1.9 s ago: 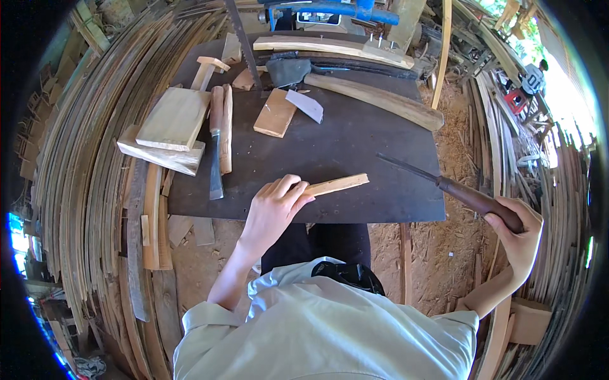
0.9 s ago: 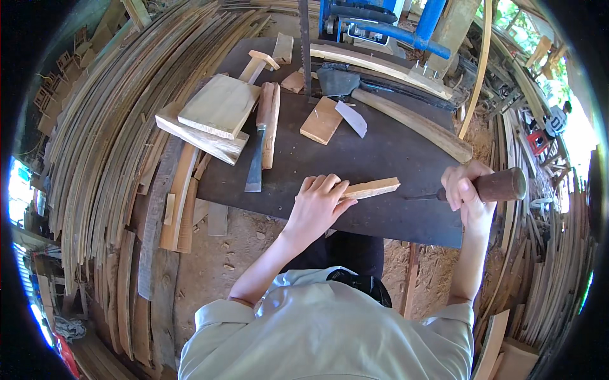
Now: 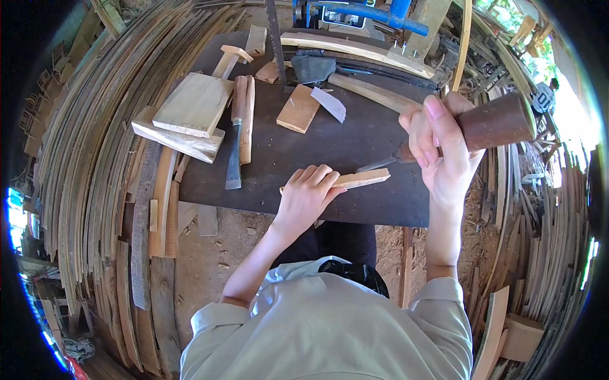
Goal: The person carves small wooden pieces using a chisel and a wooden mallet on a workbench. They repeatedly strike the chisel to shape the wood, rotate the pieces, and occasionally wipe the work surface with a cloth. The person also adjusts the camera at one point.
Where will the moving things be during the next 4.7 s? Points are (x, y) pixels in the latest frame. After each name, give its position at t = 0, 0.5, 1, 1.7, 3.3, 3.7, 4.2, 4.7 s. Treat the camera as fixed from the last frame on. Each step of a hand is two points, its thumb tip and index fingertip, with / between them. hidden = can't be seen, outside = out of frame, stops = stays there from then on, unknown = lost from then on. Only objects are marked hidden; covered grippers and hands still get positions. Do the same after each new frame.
small pale carved wood stick: (343, 181) (342, 183) (342, 180) (342, 183) (322, 167) stops
narrow chisel with dark brown handle: (419, 148) (410, 145) (400, 128) (409, 115) (431, 230) (428, 207) (417, 205) (432, 253)
left hand: (342, 191)/(335, 178) (341, 193)/(335, 179) (339, 188)/(331, 175) (340, 194)/(334, 179) (396, 248)/(390, 263) (379, 232)/(368, 233) (375, 234)/(362, 237) (318, 203)/(309, 175)
right hand: (433, 100)/(445, 140) (420, 94)/(438, 134) (394, 72)/(414, 106) (409, 65)/(417, 89) (486, 214)/(473, 227) (464, 175)/(460, 199) (448, 175)/(446, 196) (424, 268)/(431, 267)

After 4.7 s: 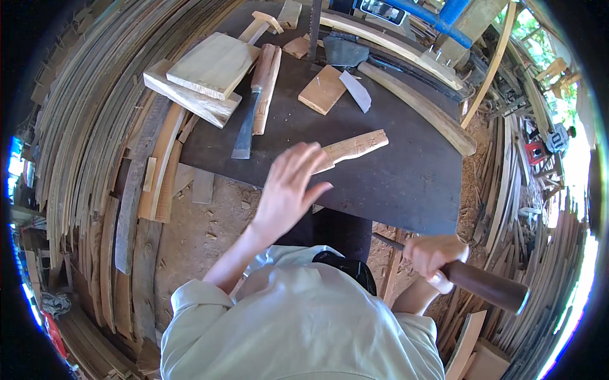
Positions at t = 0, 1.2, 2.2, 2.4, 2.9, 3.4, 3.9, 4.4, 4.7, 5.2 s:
small pale carved wood stick: (339, 153) (353, 138) (380, 158) (381, 160) (375, 164) (363, 159) (366, 158) (360, 160) (364, 154) (370, 155)
narrow chisel with dark brown handle: (438, 264) (487, 217) (455, 160) (446, 164) (444, 164) (445, 149) (448, 150) (439, 150) (414, 143) (415, 143)
left hand: (328, 189)/(325, 158) (377, 121)/(373, 105) (401, 127)/(399, 136) (399, 130)/(397, 136) (393, 134)/(402, 136) (375, 123)/(389, 125) (371, 134)/(386, 123) (364, 134)/(380, 123) (375, 161)/(386, 137) (393, 168)/(386, 163)
right hand: (428, 278)/(432, 278) (495, 218)/(500, 197) (471, 114)/(476, 125) (464, 116)/(466, 126) (451, 113)/(448, 117) (426, 94)/(421, 104) (444, 96)/(429, 103) (423, 95)/(413, 105) (419, 101)/(418, 113) (526, 129)/(495, 69)

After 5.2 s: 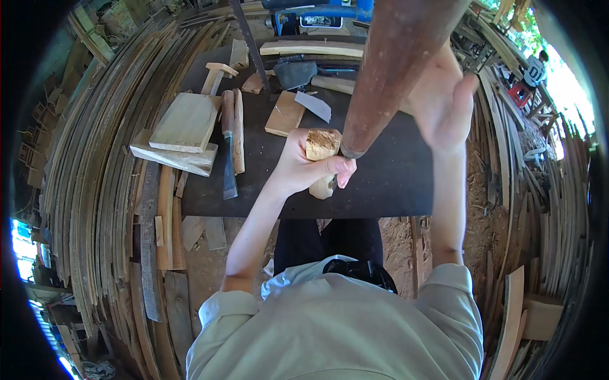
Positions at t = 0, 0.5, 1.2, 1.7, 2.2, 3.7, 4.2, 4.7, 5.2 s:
small pale carved wood stick: (323, 161) (323, 163) (333, 160) (332, 161) (331, 159) (342, 165) (336, 161) (321, 164) (307, 165)
narrow chisel with dark brown handle: (360, 136) (360, 132) (393, 127) (392, 131) (386, 122) (403, 141) (393, 130) (359, 130) (329, 143)
long wooden club mallet: (381, 94) (380, 97) hidden (579, 159) (573, 140) (581, 187) (584, 191) (459, 114) (376, 140)
left hand: (346, 165)/(342, 163) (349, 161)/(345, 163) (368, 159)/(362, 156) (370, 164)/(364, 162) (370, 156)/(363, 158) (382, 172)/(370, 172) (375, 169)/(370, 166) (355, 165)/(349, 166) (334, 171)/(331, 161)
right hand: (448, 74)/(400, 35) (410, 120)/(407, 95) (575, 169)/(565, 131) (580, 179)/(579, 150) (579, 182)/(578, 156) (570, 187)/(571, 161) (563, 187)/(565, 161) (481, 182)/(493, 164) (403, 183)/(420, 170)

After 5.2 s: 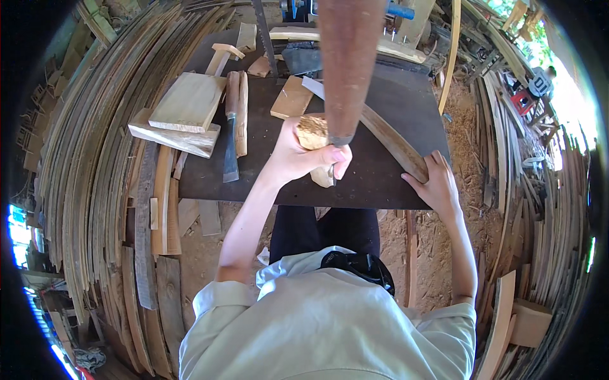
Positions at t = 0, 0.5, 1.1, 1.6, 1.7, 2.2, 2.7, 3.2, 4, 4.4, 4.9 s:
small pale carved wood stick: (317, 149) (361, 160) (325, 154) (334, 157) (334, 158) (347, 149) (359, 146) (360, 142) (324, 140) (293, 177) (330, 178)
narrow chisel with dark brown handle: (341, 128) (409, 153) (447, 188) (437, 184) (435, 184) (427, 158) (423, 138) (420, 127) (433, 181) (431, 219) (426, 224)
long wooden club mallet: (383, 131) (395, 128) stops
left hand: (344, 157)/(342, 147) (393, 180)/(381, 168) (295, 140)/(342, 148) (325, 140)/(362, 148) (328, 140)/(362, 150) (359, 137)/(378, 144) (379, 138)/(381, 139) (378, 130)/(376, 135) (290, 114)/(334, 120) (257, 201)/(258, 178) (302, 207)/(310, 193)
right hand: (407, 177)/(425, 166) (506, 131)/(462, 75) (558, 194)/(539, 212) (546, 191)/(528, 206) (546, 193)/(528, 207) (525, 123)/(517, 155) (491, 81)/(485, 100) (463, 53)/(441, 66) (462, 180)/(472, 190) (454, 263)/(455, 258) (459, 255)/(456, 261)

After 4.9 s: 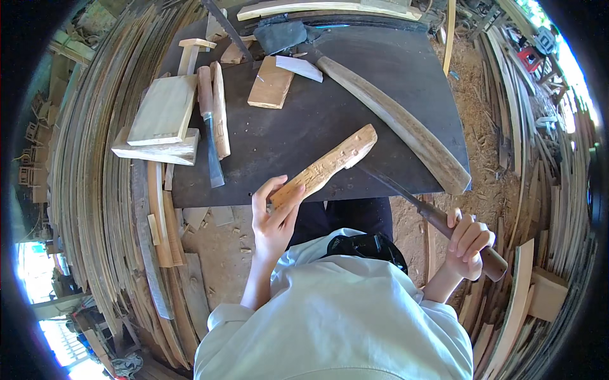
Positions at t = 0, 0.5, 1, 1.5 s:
small pale carved wood stick: (324, 167) (335, 162) (326, 158) (325, 152)
narrow chisel with dark brown handle: (436, 218) (434, 224) (465, 200) (463, 122)
left hand: (298, 202)/(302, 188) (312, 198)/(297, 177) (296, 188)/(284, 166) (291, 180)/(290, 162)
right hand: (472, 258)/(469, 260) (477, 264)/(471, 265) (522, 242)/(509, 243) (498, 132)/(484, 123)

